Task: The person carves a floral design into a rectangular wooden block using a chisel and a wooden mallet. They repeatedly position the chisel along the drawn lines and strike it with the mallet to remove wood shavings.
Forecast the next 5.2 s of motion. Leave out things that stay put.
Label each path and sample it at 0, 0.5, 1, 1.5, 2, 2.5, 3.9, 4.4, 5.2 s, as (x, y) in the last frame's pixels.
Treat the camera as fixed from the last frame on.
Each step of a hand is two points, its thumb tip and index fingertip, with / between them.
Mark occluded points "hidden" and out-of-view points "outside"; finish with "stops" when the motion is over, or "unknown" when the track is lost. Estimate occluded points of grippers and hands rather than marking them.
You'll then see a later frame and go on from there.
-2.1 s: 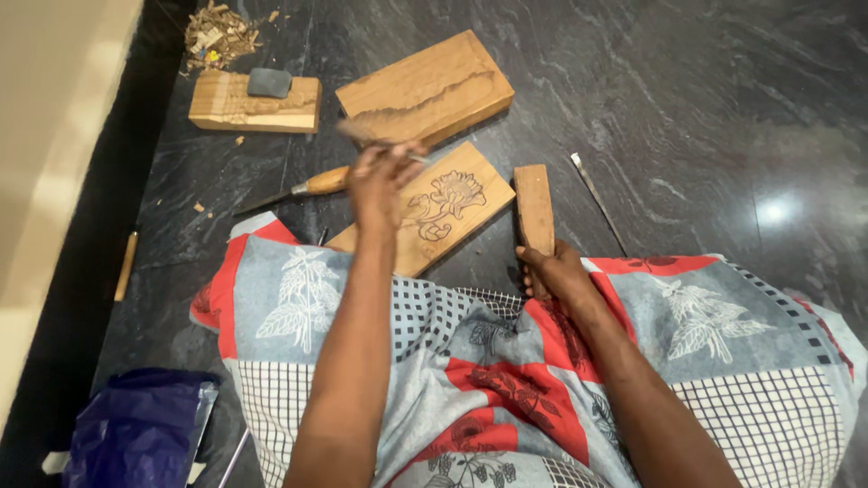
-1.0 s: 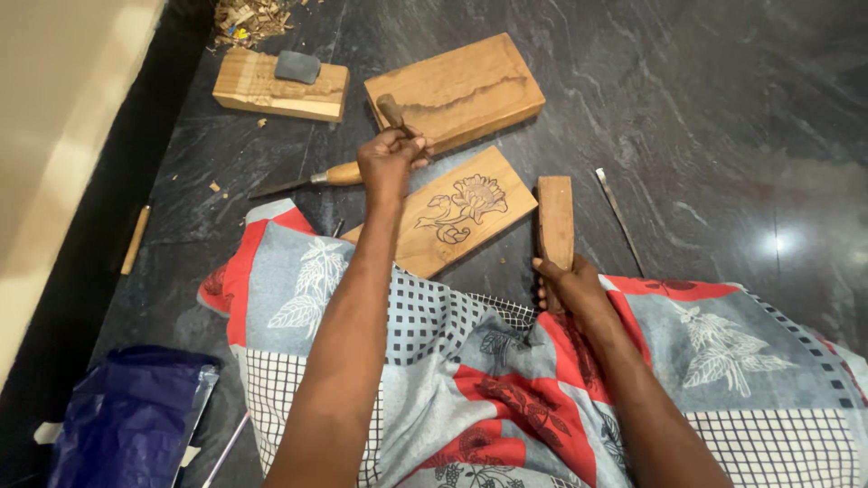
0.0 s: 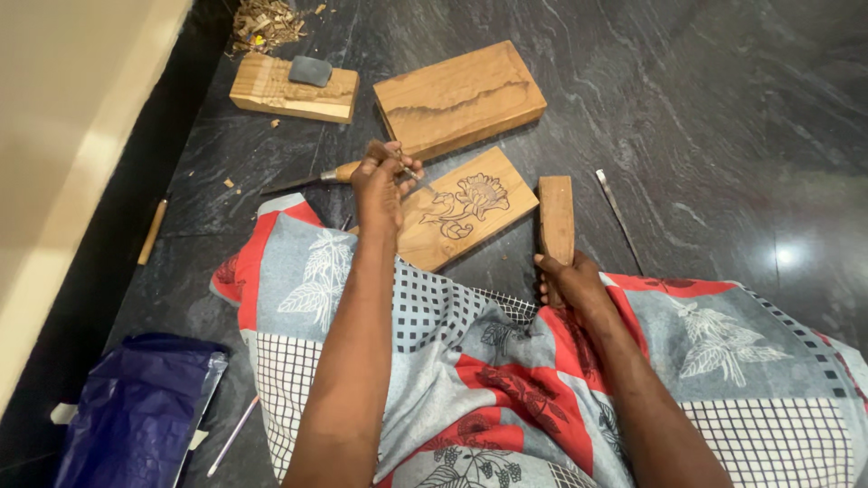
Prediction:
small chisel with dark brown handle: (395, 163) (416, 165) (421, 166) (423, 180) (423, 183) (433, 182) (434, 178) stops
wooden mallet: (556, 232) (555, 231) (555, 232) (556, 231) (555, 232) (559, 136) (544, 95) (460, 133) (567, 103)
left hand: (401, 160)/(398, 144) (422, 161)/(416, 150) (433, 170)/(434, 167) (438, 184)/(438, 181) (437, 187)/(440, 185) (445, 188)/(449, 187) (445, 184)/(451, 184) (452, 187)/(449, 185) (446, 182)/(452, 181)
right hand: (538, 257)/(544, 260) (538, 258)/(544, 261) (538, 259)/(545, 262) (537, 259)/(543, 263) (537, 258)/(543, 261) (546, 200)/(589, 183) (527, 136)/(558, 110) (513, 148)/(515, 125) (554, 147)/(588, 119)

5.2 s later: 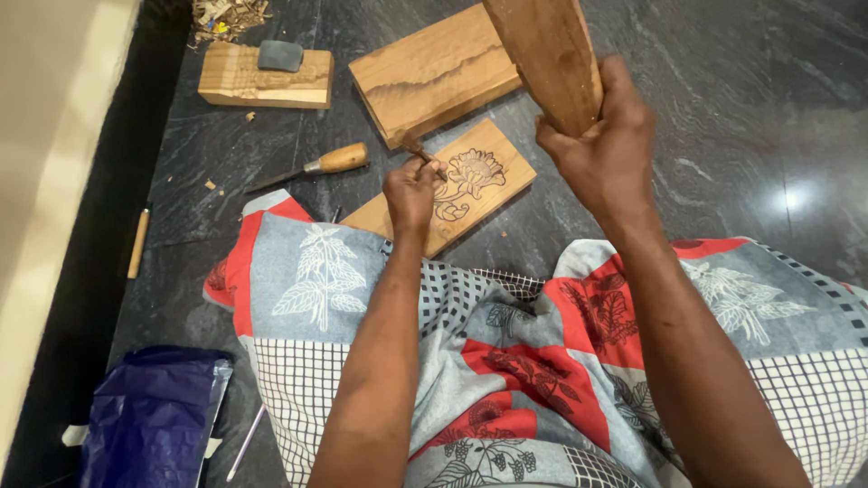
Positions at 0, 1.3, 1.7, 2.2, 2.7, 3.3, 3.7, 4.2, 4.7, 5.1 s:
small chisel with dark brown handle: (425, 156) (421, 157) (421, 156) (434, 155) (422, 155) (437, 153) (438, 156) (403, 153) (428, 160) (427, 155)
wooden mallet: (553, 65) (586, 169) (593, 153) (543, 65) (518, 79) (529, 88) (452, 116) (569, 121) (572, 209) (570, 208)
right hand: (542, 116)/(577, 80) (572, 228)/(590, 207) (570, 215)/(596, 188) (528, 116)/(560, 85) (547, 144)/(570, 111) (549, 153)/(577, 124) (513, 134)/(510, 110) (554, 191)/(585, 150) (546, 237)/(555, 243) (544, 237)/(553, 242)

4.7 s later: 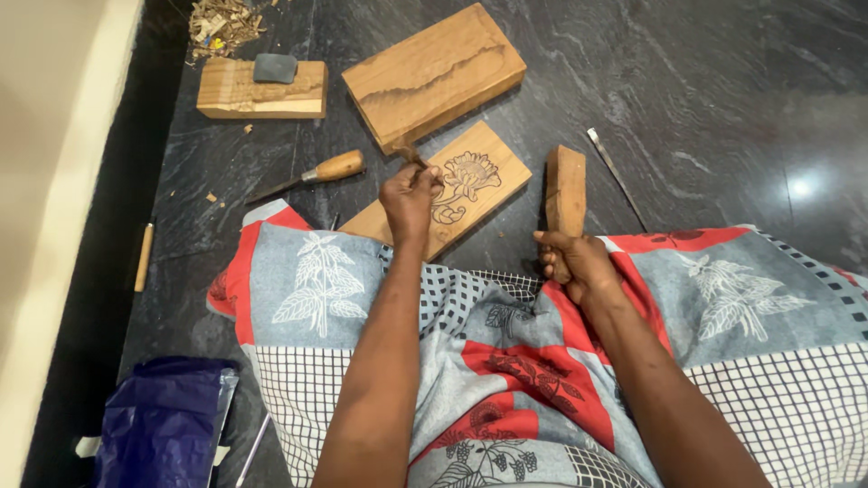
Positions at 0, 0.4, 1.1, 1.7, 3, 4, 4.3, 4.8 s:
small chisel with dark brown handle: (419, 163) (417, 158) (428, 158) (367, 114) (369, 135) (410, 150) (412, 149) (427, 149)
wooden mallet: (564, 206) (562, 205) (430, 107) (593, 199) (564, 197) stops
left hand: (432, 169)/(437, 168) (432, 167)/(436, 166) (440, 170)/(438, 171) (386, 119)/(394, 117) (385, 137)/(391, 137) (419, 163)/(425, 162) (423, 168)/(426, 166) (435, 164)/(433, 161)
right hand: (540, 234)/(549, 241) (537, 235)/(547, 240) (494, 143)/(499, 114) (563, 227)/(572, 231) (543, 226)/(547, 231) stops

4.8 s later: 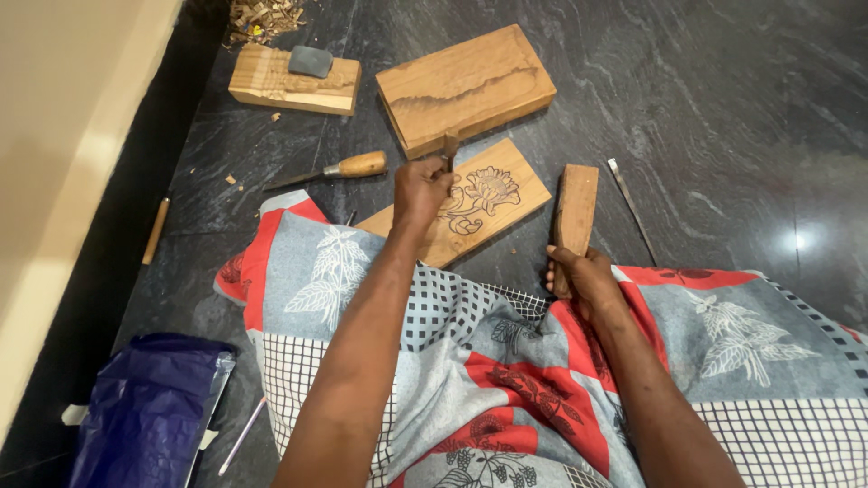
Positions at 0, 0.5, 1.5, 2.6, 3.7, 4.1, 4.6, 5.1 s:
wooden mallet: (574, 221) (574, 220) (583, 173) (563, 224) (586, 93) (548, 129) (593, 186) (588, 185)
left hand: (455, 175)/(453, 171) (454, 177)/(457, 174) (451, 178)/(459, 172) (454, 175)/(457, 170) (462, 182)/(466, 181) (459, 178)/(463, 174) (463, 176)/(469, 175) (467, 177)/(472, 178)
right hand: (551, 250)/(554, 253) (551, 249)/(555, 253) (569, 226)/(587, 214) (546, 264)/(556, 265) (552, 158)/(593, 137) (545, 198)/(575, 172) (573, 251)/(598, 226) (569, 251)/(596, 232)

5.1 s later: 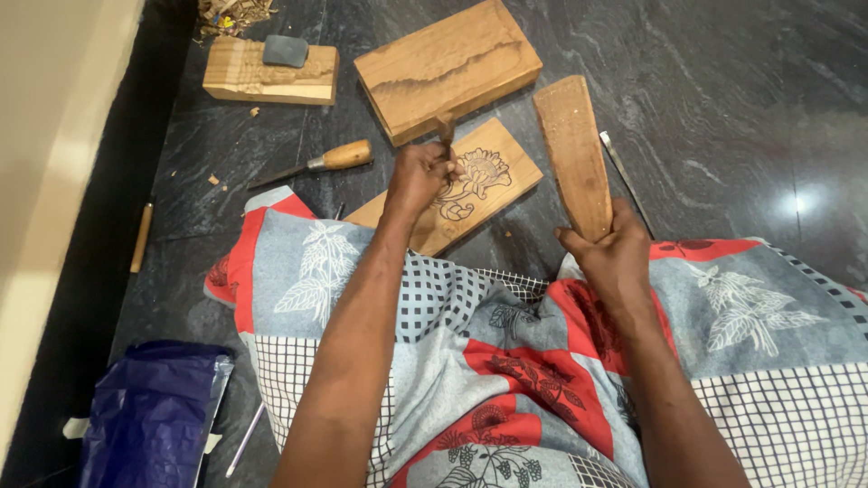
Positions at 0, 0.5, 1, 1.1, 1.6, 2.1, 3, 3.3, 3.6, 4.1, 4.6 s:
small chisel with dark brown handle: (448, 141) (468, 150) (471, 150) (470, 148) (443, 148) (449, 142) (469, 156) (451, 148) (356, 116) (388, 140) hidden
wooden mallet: (576, 163) (634, 100) (618, 83) (520, 133) (603, 131) (594, 128) (716, 92) (551, 137) (571, 196) (539, 175) (539, 175)
wooden block with floral design: (454, 188) (454, 188) (454, 188) (454, 188) (454, 188) (454, 188) (454, 188) (454, 188) (454, 188) (454, 188) (440, 166)
left hand: (453, 162)/(458, 163) (458, 168)/(463, 170) (456, 167)/(465, 168) (456, 167)/(462, 170) (447, 162)/(453, 165) (450, 161)/(458, 165) (449, 173)/(463, 169) (439, 153)/(446, 166) (364, 130)/(375, 131) (385, 160)/(385, 156) (414, 161)/(406, 167)
right hand: (561, 231)/(587, 211) (585, 182)/(620, 168) (557, 155)/(587, 134) (555, 179)/(574, 156) (574, 196)/(605, 177) (573, 196)/(607, 182) (612, 158)/(649, 153) (547, 206)/(578, 188) (543, 229)/(552, 226) (498, 206)/(520, 159) (478, 204)/(494, 147)

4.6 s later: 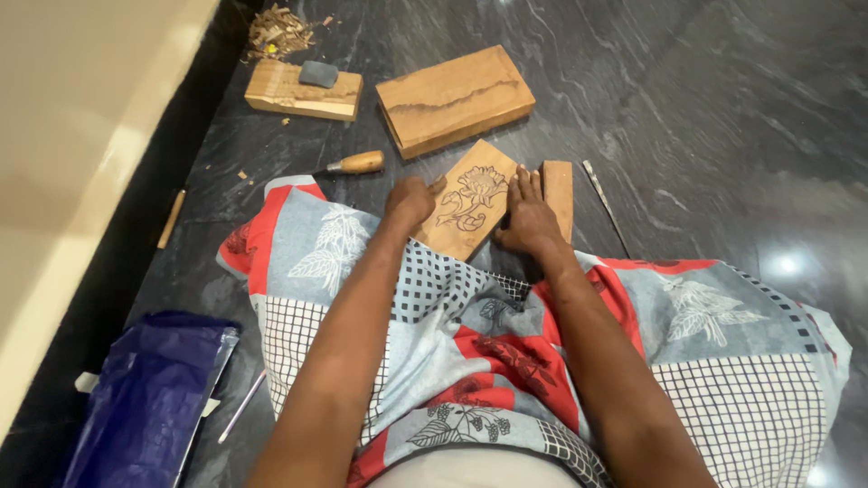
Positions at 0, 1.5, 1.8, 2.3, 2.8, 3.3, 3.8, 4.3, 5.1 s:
small chisel with dark brown handle: hidden (404, 138) (405, 139) (409, 141) (412, 143) (411, 143) (416, 143) (468, 171) (436, 156)
wooden mallet: (557, 207) (581, 213) stops
wooden block with floral design: (465, 201) (488, 222) stops
left hand: (433, 187)/(423, 191) (412, 140)/(417, 143) (414, 139)/(420, 142) (418, 140)/(424, 143) (420, 142)/(426, 145) (419, 143)/(426, 144) (428, 145)/(433, 147) (479, 181)/(480, 178) (448, 158)/(452, 158)
right hand: (497, 234)/(515, 176) (568, 265)/(605, 229) (567, 266)/(604, 234) (566, 268)/(602, 242) stops

